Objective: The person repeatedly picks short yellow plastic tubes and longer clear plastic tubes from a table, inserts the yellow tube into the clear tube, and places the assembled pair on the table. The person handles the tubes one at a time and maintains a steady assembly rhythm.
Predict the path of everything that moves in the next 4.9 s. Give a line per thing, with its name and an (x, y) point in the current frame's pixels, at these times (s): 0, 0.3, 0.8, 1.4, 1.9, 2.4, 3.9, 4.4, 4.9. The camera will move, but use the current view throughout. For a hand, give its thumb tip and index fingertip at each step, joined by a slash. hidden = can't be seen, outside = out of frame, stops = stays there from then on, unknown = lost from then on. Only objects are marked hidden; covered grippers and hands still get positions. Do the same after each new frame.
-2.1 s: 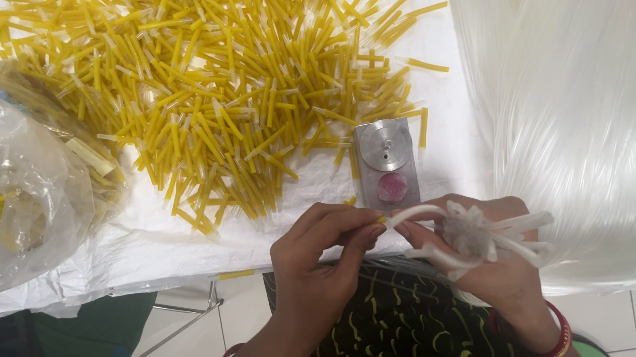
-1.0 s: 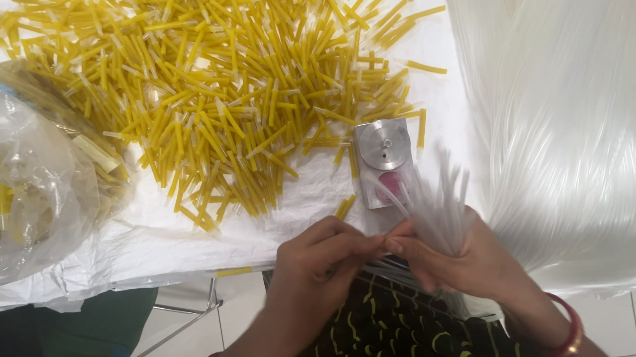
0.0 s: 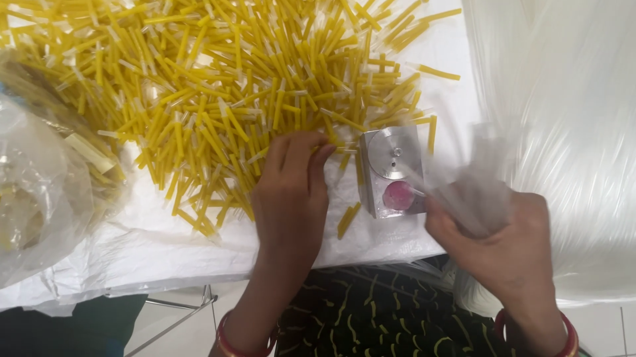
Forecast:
bundle of long clear plastic tubes: (481, 203) (494, 231) (471, 249) (456, 246) (495, 254) (503, 231) (443, 239) (453, 255) (473, 212)
short yellow plastic tube: (338, 149) (377, 214) (391, 234) (394, 266) hidden hidden hidden hidden hidden
short yellow plastic tube: hidden hidden hidden hidden hidden (334, 202) (388, 250) hidden hidden
left hand: (328, 148)/(320, 141) (369, 220)/(369, 204) (380, 241)/(383, 228) (372, 271)/(387, 256) (386, 269)/(383, 257) (324, 208)/(322, 195) (378, 256)/(387, 244) (369, 272)/(381, 248) (321, 198)/(316, 196)
right hand: (432, 205)/(440, 193) (425, 227)/(422, 208) (412, 249)/(412, 230) (405, 261)/(401, 259) (417, 275)/(412, 255) (434, 236)/(431, 214) (401, 254)/(406, 262) (393, 298)/(381, 266) (424, 223)/(426, 200)

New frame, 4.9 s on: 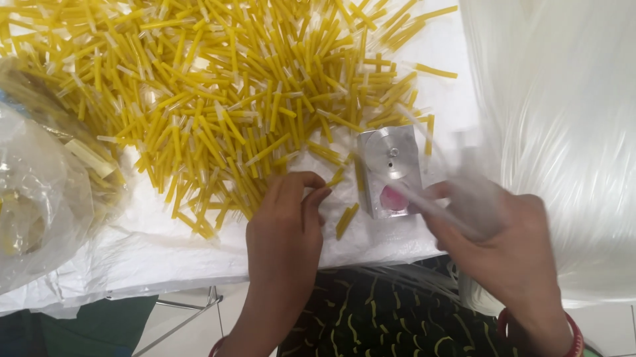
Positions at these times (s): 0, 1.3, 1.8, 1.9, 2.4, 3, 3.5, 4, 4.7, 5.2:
bundle of long clear plastic tubes: (477, 206) (489, 218) (494, 218) (505, 216) (506, 207) (470, 224) (460, 211) (517, 175) (521, 204) (446, 189)
short yellow plastic tube: hidden hidden hidden hidden (356, 191) (394, 219) hidden hidden hidden hidden
short yellow plastic tube: hidden hidden hidden hidden hidden hidden hidden hidden (330, 141) (353, 175)
left hand: (323, 193)/(318, 191) (352, 252)/(366, 241) (383, 248)/(383, 233) (385, 243)/(385, 231) (342, 198)/(343, 188) (380, 224)/(383, 210) (384, 228)/(397, 210) (441, 277)/(434, 238) (309, 155)/(321, 135) (329, 213)/(354, 186)
right hand: (427, 217)/(429, 194) (415, 232)/(403, 226) (420, 246)/(416, 234) (435, 225)/(432, 224) (435, 214)/(430, 197) (406, 229)/(409, 218) (412, 222)/(402, 215) (449, 175)/(438, 192) (456, 202)/(463, 187) (421, 206)/(422, 177)

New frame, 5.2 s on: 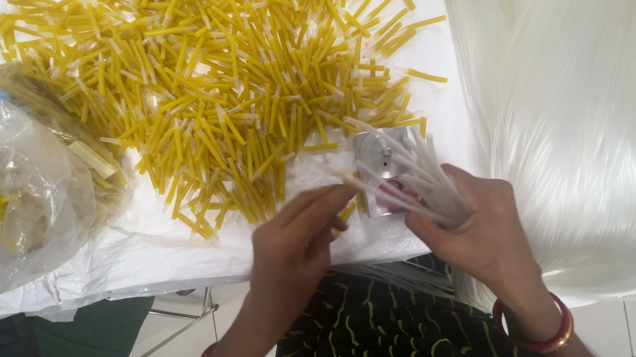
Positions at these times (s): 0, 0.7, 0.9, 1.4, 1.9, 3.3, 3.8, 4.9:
bundle of long clear plastic tubes: (437, 193) (467, 228) (438, 217) (442, 218) (487, 206) (504, 230) (489, 232) (435, 228)
short yellow plastic tube: (348, 180) (381, 223) hidden hidden hidden hidden hidden hidden
left hand: (325, 218)/(349, 191) (373, 232)/(371, 218) (365, 234)/(375, 225) (372, 233)/(380, 226) (351, 259)/(358, 252) (386, 230)/(382, 214) (385, 229)/(382, 214) (395, 242)/(391, 208)
right hand: (414, 210)/(414, 183) (407, 230)/(408, 216) (394, 243)/(390, 219) (399, 229)/(394, 232) (417, 223)/(398, 213) (424, 233)/(421, 211) (421, 229)/(422, 212) (408, 263)/(408, 267)

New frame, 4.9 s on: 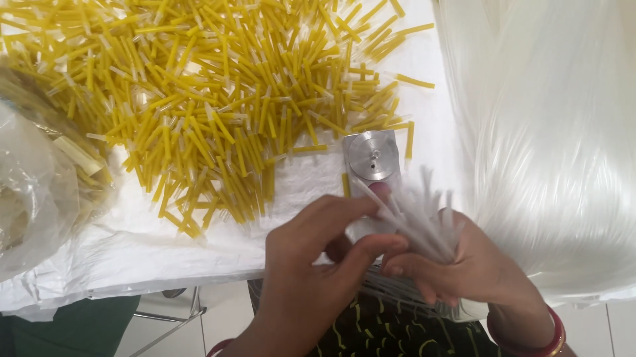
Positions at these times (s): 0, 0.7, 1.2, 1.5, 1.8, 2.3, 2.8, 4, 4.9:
bundle of long clear plastic tubes: (425, 226) (491, 207) (457, 200) (482, 222) (489, 226) (445, 214) (482, 206) (465, 229) (456, 219)
short yellow plastic tube: (309, 149) (309, 149) (334, 162) (366, 212) (372, 215) (378, 219) hidden hidden hidden
short yellow plastic tube: hidden hidden hidden hidden hidden hidden hidden (367, 206) (381, 219)
left hand: (385, 238)/(381, 204) (335, 188)/(338, 170) (318, 204)/(342, 178) (359, 221)/(365, 205) (369, 223)/(369, 210) (361, 231)/(371, 222) (334, 276)/(346, 273) (360, 211)/(362, 196) (361, 224)/(372, 209)
right hand: (398, 260)/(397, 265) (419, 225)/(409, 216) (414, 210)/(417, 183) (408, 229)/(405, 210) (410, 227)/(407, 211) (392, 227)/(389, 212) (441, 197)/(428, 199) (410, 217)/(407, 200) (395, 221)/(388, 219)

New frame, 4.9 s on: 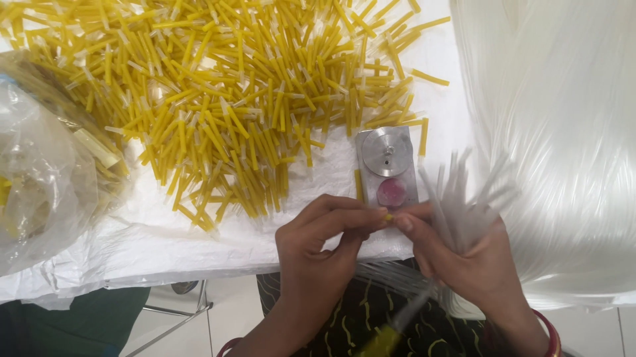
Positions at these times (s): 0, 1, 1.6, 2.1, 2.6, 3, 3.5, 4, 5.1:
bundle of long clear plastic tubes: (463, 218) (477, 214) (496, 218) (462, 201) (508, 207) (477, 232) (467, 221) (445, 252) (503, 236)
short yellow plastic tube: hidden hidden hidden (282, 156) (360, 174) (385, 211) (391, 224) hidden hidden
left hand: (367, 222)/(379, 207) (339, 319)/(343, 307) (314, 208)/(325, 184) (284, 183)/(290, 159) (350, 180)/(350, 167) (381, 221)/(380, 204) (369, 230)/(380, 215) (371, 279)/(364, 264) (370, 238)/(374, 218)
right hand: (401, 219)/(394, 218) (440, 204)/(435, 197) (420, 235)/(420, 227) (424, 210)/(427, 199) (439, 211)/(441, 193) (411, 227)/(412, 213) (407, 223)/(398, 218) (428, 226)/(422, 226) (429, 238)/(424, 224)

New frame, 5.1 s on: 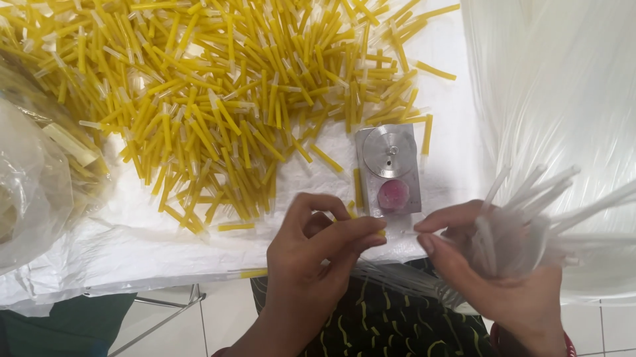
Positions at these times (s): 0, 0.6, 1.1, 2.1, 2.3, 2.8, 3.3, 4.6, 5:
bundle of long clear plastic tubes: (512, 240) (471, 254) (460, 231) (484, 212) (492, 218) (407, 280) (492, 266) (404, 275) (495, 211)
short yellow plastic tube: hidden hidden hidden (360, 184) (370, 190) (342, 210) (378, 238) hidden hidden
left hand: (370, 240)/(375, 220) (382, 243)/(378, 229) (375, 246)/(384, 239) (298, 164)/(305, 156) (336, 195)/(340, 174) (315, 219)/(318, 197) (373, 246)/(372, 233) (376, 279)/(380, 257) (315, 173)/(329, 152)
right hand: (432, 240)/(428, 225) (409, 246)/(409, 230) (408, 237)/(397, 240) (434, 211)/(438, 198) (426, 220)/(426, 211) (355, 306)/(355, 297) (400, 251)/(400, 237) (394, 299)/(389, 272) (442, 213)/(443, 193)

